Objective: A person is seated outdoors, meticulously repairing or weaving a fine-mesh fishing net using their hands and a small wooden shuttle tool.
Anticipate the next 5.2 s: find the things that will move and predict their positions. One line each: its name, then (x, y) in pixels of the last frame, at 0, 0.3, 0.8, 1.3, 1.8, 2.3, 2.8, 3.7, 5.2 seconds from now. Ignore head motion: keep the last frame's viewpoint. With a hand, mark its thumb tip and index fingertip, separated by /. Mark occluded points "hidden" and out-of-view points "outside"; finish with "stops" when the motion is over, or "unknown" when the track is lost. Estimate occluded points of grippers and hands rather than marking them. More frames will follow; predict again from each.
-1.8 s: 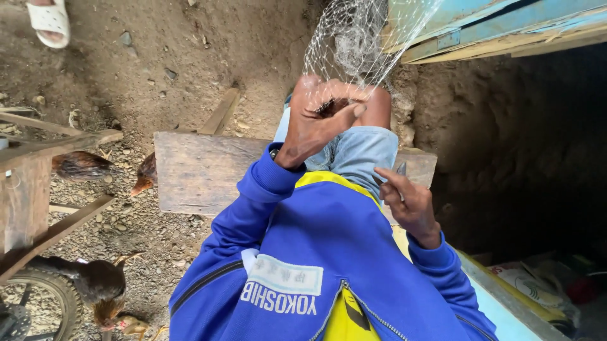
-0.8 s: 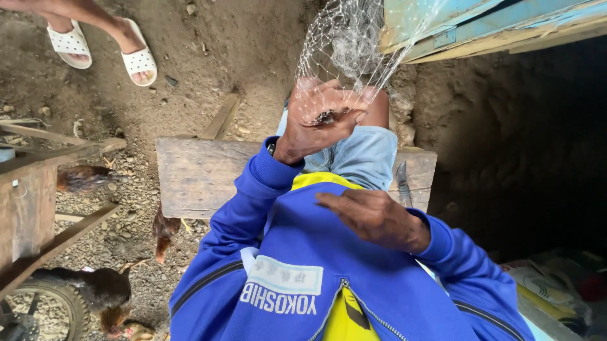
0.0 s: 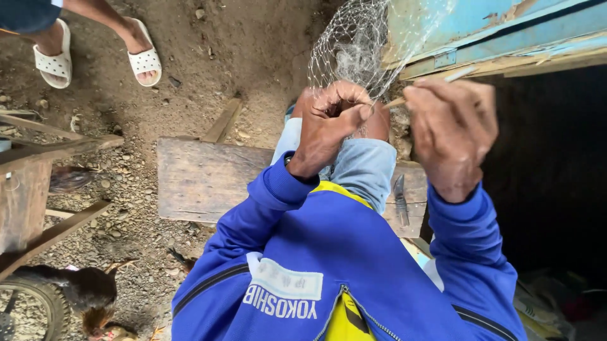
white fine-mesh fishing net: (357, 52) (354, 54) (354, 49) (347, 51) (342, 48) (352, 48) (346, 52) (355, 56) (361, 61)
slim wooden netting shuttle: (427, 89) (416, 84) (402, 68) (372, 74) (363, 104) (373, 250) (436, 168) (376, 151) (379, 123)
left hand: (374, 103)/(367, 110) (371, 107)/(368, 110) (376, 107)/(373, 102) (366, 109)/(364, 107) (359, 95)/(360, 97) (365, 98)/(365, 95) (343, 82)/(354, 77) (356, 97)/(366, 93) (373, 124)/(377, 109)
right hand: (415, 92)/(413, 90) (401, 85)/(397, 82) (392, 92)/(396, 80) (414, 105)/(409, 89) (374, 157)/(371, 157) (375, 228)/(361, 223) (427, 149)/(423, 137) (378, 123)/(381, 116) (387, 116)/(395, 109)

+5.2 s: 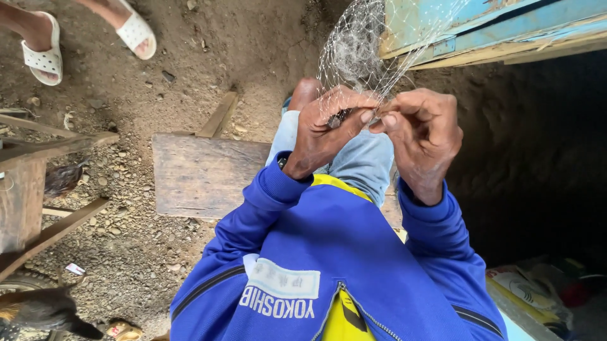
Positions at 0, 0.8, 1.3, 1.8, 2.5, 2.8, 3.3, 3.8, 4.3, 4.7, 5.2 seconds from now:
white fine-mesh fishing net: (358, 51) (349, 45) (340, 46) (347, 44) (345, 46) (342, 45) (345, 44) stops
slim wooden netting shuttle: (377, 116) (375, 96) (543, 31) (472, 59) (387, 92) (371, 112) (386, 110) (401, 107) (415, 93) (411, 93) (446, 88)
left hand: (372, 117)/(376, 101) (360, 104)/(364, 101) (345, 100)/(353, 98) (361, 105)/(357, 97) (340, 96)/(353, 92) (344, 92)/(354, 89) (363, 102)/(360, 95) (371, 113)/(361, 105) (361, 97)/(364, 96) stops
right hand: (386, 108)/(394, 101) (446, 119)/(444, 113) outside unknown

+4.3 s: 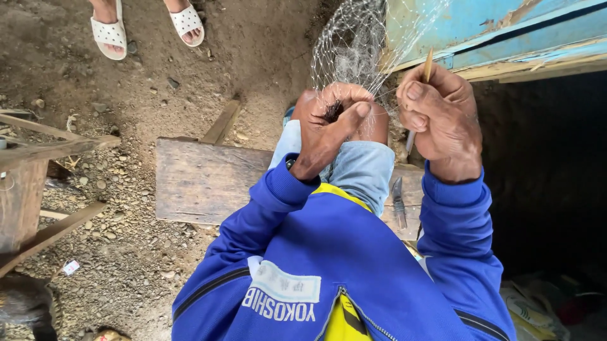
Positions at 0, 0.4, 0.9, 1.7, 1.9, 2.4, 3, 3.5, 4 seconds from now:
white fine-mesh fishing net: (356, 55) (356, 55) (357, 53) (357, 58) (361, 59) (352, 56) (372, 53) stops
slim wooden netting shuttle: (419, 102) (415, 102) (448, 98) (516, 89) (502, 78) (531, 90) (327, 193) (404, 104) (406, 107)
left hand: (368, 105)/(370, 104) (368, 103)/(368, 106) (365, 104)/(371, 106) (371, 110)/(375, 112) (370, 115)/(375, 118) (358, 103)/(363, 101) (390, 129)/(380, 115) (372, 108)/(374, 117) (372, 101)/(376, 115)
right hand: (408, 88)/(404, 91) (402, 88)/(397, 91) (425, 127)/(419, 123) (533, 19)/(507, 31) (507, 4)/(489, 10) (532, 50)/(504, 57) (325, 201)/(316, 186) (417, 107)/(413, 101) (410, 105)/(409, 103)

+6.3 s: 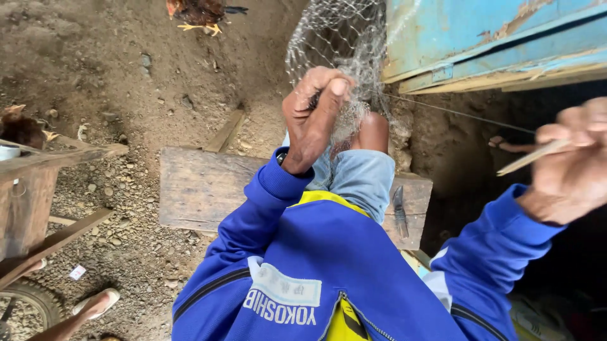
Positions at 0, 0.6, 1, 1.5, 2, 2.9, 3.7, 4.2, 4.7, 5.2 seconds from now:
white fine-mesh fishing net: (343, 55) (343, 50) (339, 50) (339, 53) (338, 59) (363, 75) (358, 77) (353, 76) (357, 71) (358, 73)
slim wooden netting shuttle: (545, 152) (495, 48) (465, 37) (400, 62) (550, 194) (392, 208) (328, 238) (361, 178) (395, 114) (403, 105)
left hand: (340, 85)/(349, 86) (329, 92)/(339, 91) (330, 94)/(342, 98) (333, 96)/(342, 102) (333, 106)/(342, 111) (361, 127)/(362, 125) (365, 136)/(363, 134) (360, 123)/(356, 124) (372, 122)/(371, 120) (374, 122)/(372, 118)
right hand: (606, 126)/(601, 132) (434, 53)/(438, 62) (426, 36)/(414, 51) (367, 119)/(367, 121) outside/(605, 226) (379, 202)/(374, 187) (326, 244)/(313, 222) (333, 222)/(311, 208) (401, 107)/(399, 107) (394, 114)/(393, 105)

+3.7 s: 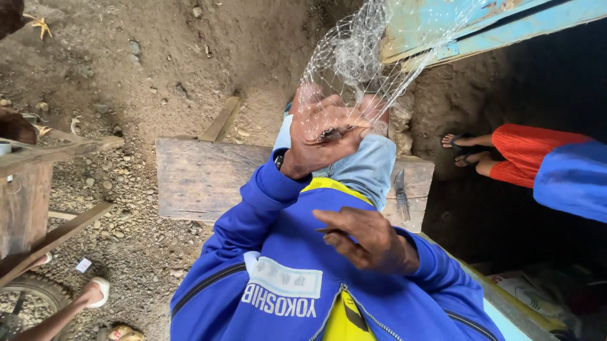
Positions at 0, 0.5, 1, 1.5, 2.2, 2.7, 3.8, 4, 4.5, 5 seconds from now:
slim wooden netting shuttle: (327, 230) (360, 167) (396, 98) (404, 88) (381, 228) (341, 198) (335, 173) (352, 180) (406, 198) (310, 220)
left hand: (363, 122)/(361, 120) (358, 109)/(354, 110) (371, 108)/(370, 105) (373, 108)/(370, 103) (366, 104)/(369, 110) (373, 111)/(374, 107) (365, 118)/(366, 115) (362, 111)/(364, 107) (371, 116)/(371, 107) (360, 123)/(355, 115)
right hand: (325, 236)/(312, 214) (330, 215)/(308, 201) (401, 91)/(400, 90) (395, 98)/(393, 89) (390, 273)/(388, 251) (337, 202)/(333, 195) (342, 177)/(335, 176) (356, 184)/(350, 181) (391, 187)/(385, 174) (314, 223)/(297, 206)

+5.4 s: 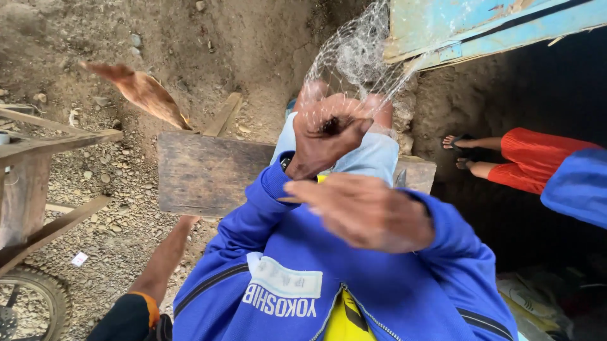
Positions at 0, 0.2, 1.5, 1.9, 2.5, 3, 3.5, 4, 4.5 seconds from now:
white fine-mesh fishing net: (358, 61) (357, 54) (359, 52) (363, 52) (361, 46) (373, 50) (367, 54) (359, 63) (372, 53)
slim wooden netting shuttle: (294, 200) (303, 195) (360, 168) (371, 160) (384, 151) (393, 146) (395, 150) hidden hidden
left hand: (369, 123)/(365, 116) (370, 113)/(367, 112) (381, 105)/(378, 101) (383, 104)/(380, 100) (362, 82)/(370, 76) (376, 89)/(380, 81) (337, 79)/(337, 83) (298, 133)/(295, 128) (310, 94)/(334, 70)
right hand: (341, 171)/(340, 153) (485, 74)/(475, 70) (366, 200)/(358, 206) (370, 201)/(352, 209) (447, 123)/(430, 114) (375, 114)/(376, 107) (387, 115)/(388, 116) (352, 122)/(355, 119) (365, 122)/(371, 121)

